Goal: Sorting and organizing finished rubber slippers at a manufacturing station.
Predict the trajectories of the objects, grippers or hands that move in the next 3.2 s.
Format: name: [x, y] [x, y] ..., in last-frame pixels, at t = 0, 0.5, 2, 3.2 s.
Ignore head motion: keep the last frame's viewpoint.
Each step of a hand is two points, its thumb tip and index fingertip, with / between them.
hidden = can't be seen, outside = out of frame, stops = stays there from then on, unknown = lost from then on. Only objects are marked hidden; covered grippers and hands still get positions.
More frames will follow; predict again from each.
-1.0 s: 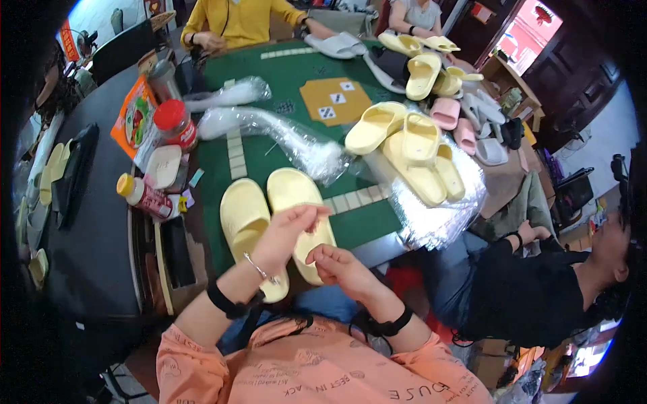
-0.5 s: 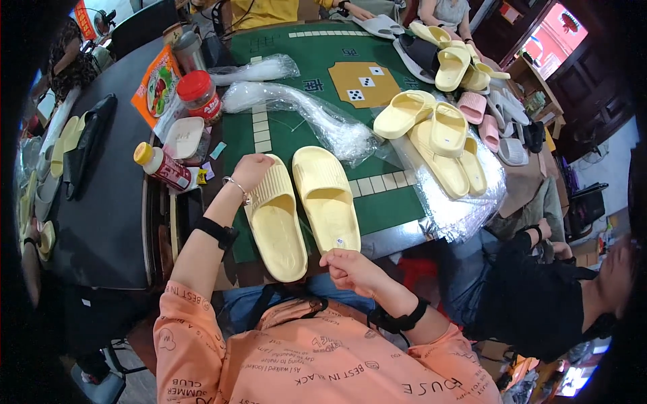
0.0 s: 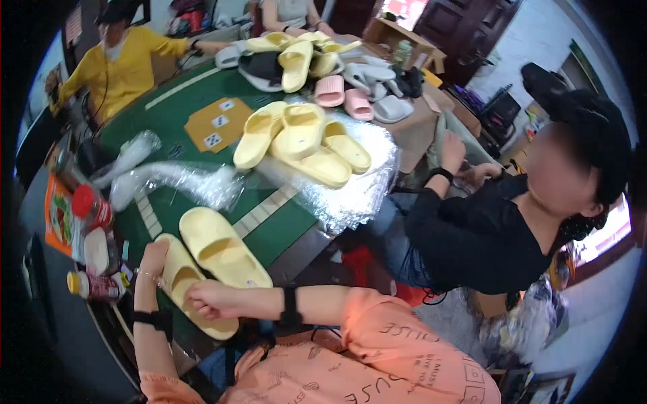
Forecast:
left hand: [164, 246]/[165, 248] [166, 239]/[170, 231] [178, 203]/[182, 201] [181, 209]/[187, 211]
right hand: [187, 297]/[185, 301] [238, 293]/[237, 300] [196, 216]/[195, 207] [182, 206]/[181, 206]

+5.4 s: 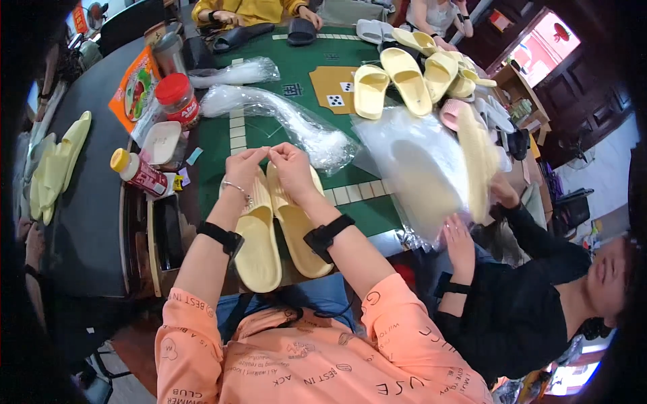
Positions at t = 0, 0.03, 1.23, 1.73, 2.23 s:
pale yellow rubber slipper: [256, 230] [256, 230] [274, 198] [371, 113] [350, 110]
pale yellow rubber slipper: [298, 222] [298, 222] [335, 172] [398, 143] [388, 138]
left hand: [265, 149]/[267, 150] [266, 149]/[268, 149] [249, 136]/[253, 116] [99, 160]/[100, 149] [74, 188]/[65, 174]
right hand: [270, 152]/[270, 157] [271, 151]/[271, 155] [297, 210]/[302, 192] [384, 125]/[393, 112] [308, 218]/[310, 199]

